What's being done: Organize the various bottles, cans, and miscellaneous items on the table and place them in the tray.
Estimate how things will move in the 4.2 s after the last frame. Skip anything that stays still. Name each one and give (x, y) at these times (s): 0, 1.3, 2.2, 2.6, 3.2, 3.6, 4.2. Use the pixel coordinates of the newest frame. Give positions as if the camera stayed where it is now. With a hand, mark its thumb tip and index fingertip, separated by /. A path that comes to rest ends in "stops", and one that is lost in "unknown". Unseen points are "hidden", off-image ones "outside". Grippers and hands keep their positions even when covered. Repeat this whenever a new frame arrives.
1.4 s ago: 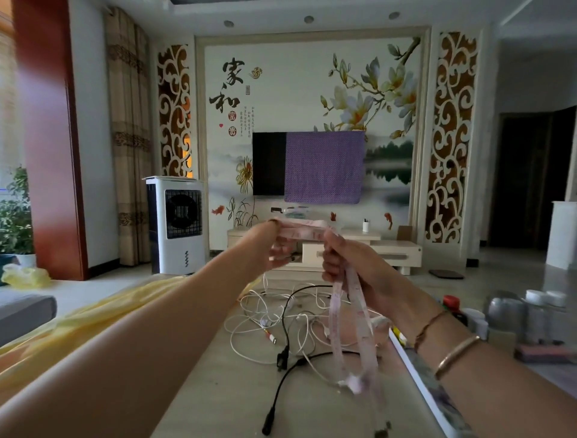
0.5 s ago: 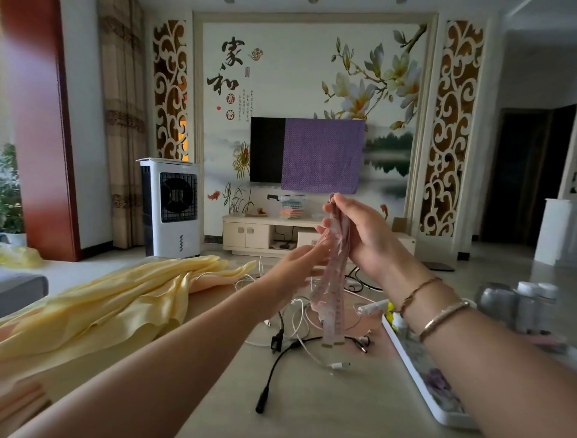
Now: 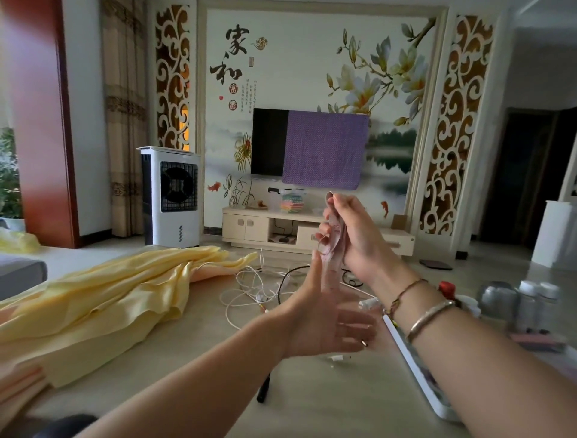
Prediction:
pink measuring tape: (332, 253) (332, 289) (477, 300) (537, 309) (547, 328) (554, 330) (544, 326)
left hand: (318, 250)/(371, 302) (323, 265)/(339, 277) (483, 300)/(462, 280) (530, 307)/(534, 303) (513, 340)/(532, 333) (524, 332)/(532, 344) (501, 344)/(530, 331)
right hand: (333, 194)/(331, 202) (332, 273)/(334, 265) (507, 311)/(490, 306) (547, 317)/(543, 303) (549, 323)/(544, 319) (551, 334)/(552, 327) (551, 330)/(545, 328)

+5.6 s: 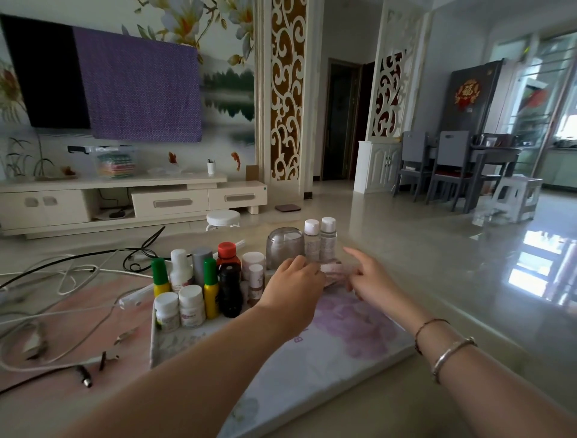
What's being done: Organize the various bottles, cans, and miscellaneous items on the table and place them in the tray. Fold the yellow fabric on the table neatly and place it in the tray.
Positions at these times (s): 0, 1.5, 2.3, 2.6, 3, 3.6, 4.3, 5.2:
left hand: (310, 284)/(321, 276) (175, 322)/(203, 322) outside outside outside outside outside outside
right hand: (352, 277)/(342, 245) (260, 295)/(242, 313) outside outside outside (9, 295)/outside outside outside

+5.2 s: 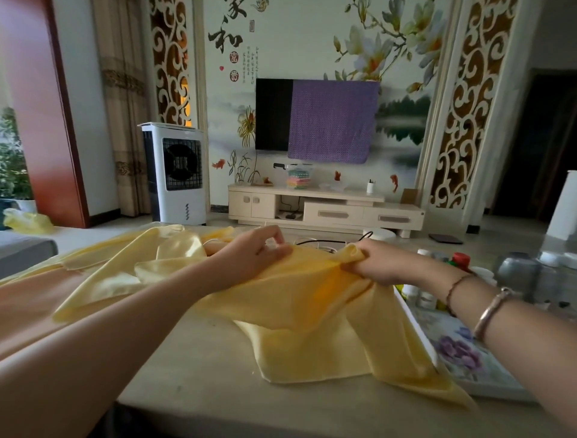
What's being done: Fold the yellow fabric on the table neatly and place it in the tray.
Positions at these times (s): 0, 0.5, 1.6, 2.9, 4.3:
yellow satin cloth: (307, 289) (287, 278) (288, 302) (288, 344) (275, 290)
yellow satin cloth: (311, 352) (300, 353) (288, 353) stops
left hand: (294, 249)/(285, 253) (229, 250)/(220, 260) (211, 272)/(221, 279) (285, 290)/(280, 288) (243, 296)/(211, 309)
right hand: (338, 262)/(343, 273) (347, 253)/(346, 264) (355, 278)/(361, 278) (300, 296)/(304, 296) (229, 318)/(248, 302)

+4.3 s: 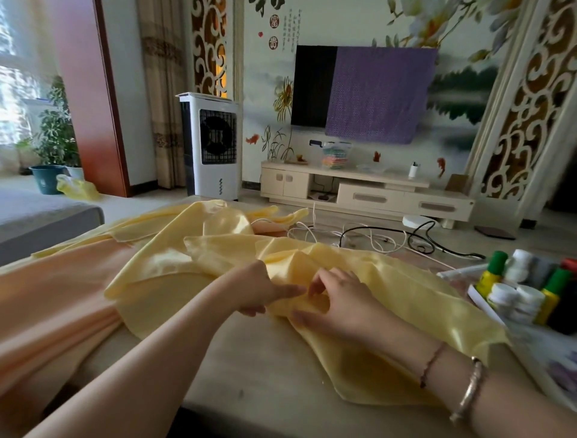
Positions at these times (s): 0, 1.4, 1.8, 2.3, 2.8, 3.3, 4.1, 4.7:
yellow satin cloth: (352, 289) (327, 287) (320, 284) (312, 291) (292, 308) (295, 312) (292, 309) (319, 315)
left hand: (304, 288)/(266, 299) (270, 286)/(262, 237) (236, 248)/(236, 247) (233, 249)/(221, 273) (246, 258)/(230, 259) (256, 259)/(258, 241) (232, 247)/(234, 230) (223, 254)/(231, 239)
right hand: (290, 313)/(308, 295) (338, 278)/(337, 287) (344, 271)/(344, 280) (322, 289)/(334, 307) (294, 257)/(300, 255) (287, 265)/(293, 270) (275, 241)/(280, 248) (350, 280)/(354, 276)

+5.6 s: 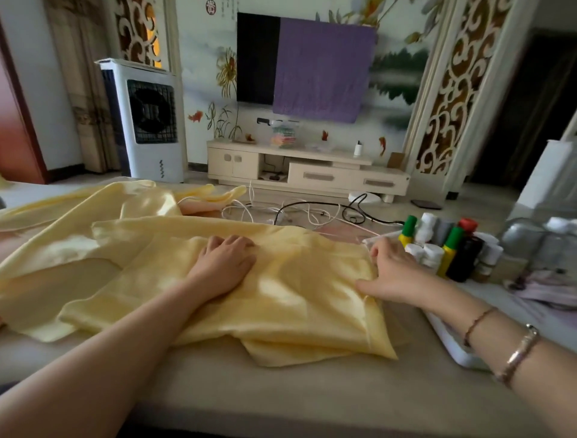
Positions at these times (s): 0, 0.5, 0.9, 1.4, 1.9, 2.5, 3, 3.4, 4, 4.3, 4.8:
yellow satin cloth: (257, 294) (260, 286) (252, 289) (250, 288) (258, 290) (250, 286) (246, 285) (247, 287) (224, 278) (223, 281) (226, 276)
left hand: (254, 253)/(254, 241) (244, 250)/(240, 241) (243, 251)/(238, 245) (244, 250)/(239, 246) (245, 252)/(242, 246) (228, 239)/(228, 241) (225, 240)/(225, 243) (226, 238)/(226, 235) (281, 319)/(280, 288) (277, 331)/(283, 284) (206, 295)/(240, 270)
right hand: (350, 281)/(371, 253) (372, 235)/(376, 242) (363, 328)/(369, 275) (375, 297)/(381, 290) (351, 252)/(353, 253) (353, 260)/(371, 241) (386, 317)/(383, 285) (410, 296)/(397, 267) (339, 318)/(325, 301) (310, 330)/(307, 290) (363, 283)/(346, 289)

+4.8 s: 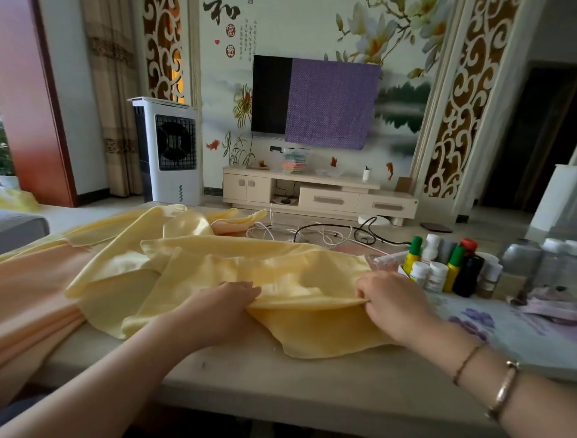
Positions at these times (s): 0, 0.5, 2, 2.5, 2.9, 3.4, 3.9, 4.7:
yellow satin cloth: (257, 284) (275, 290) (246, 288) (252, 286) (248, 285) (239, 287) (213, 291) (239, 283)
left hand: (242, 300)/(268, 280) (220, 272)/(213, 283) (312, 287)/(306, 271) (264, 249)/(276, 257) (245, 279)/(243, 267) (237, 280)/(239, 267) (191, 283)/(177, 276) (225, 246)/(228, 244)
right hand: (374, 291)/(359, 298) (368, 282)/(365, 285) (340, 276)/(334, 283) (291, 285)/(273, 256) (276, 300)/(264, 302) (243, 275)/(239, 262) (234, 296)/(234, 269) (249, 278)/(242, 259)

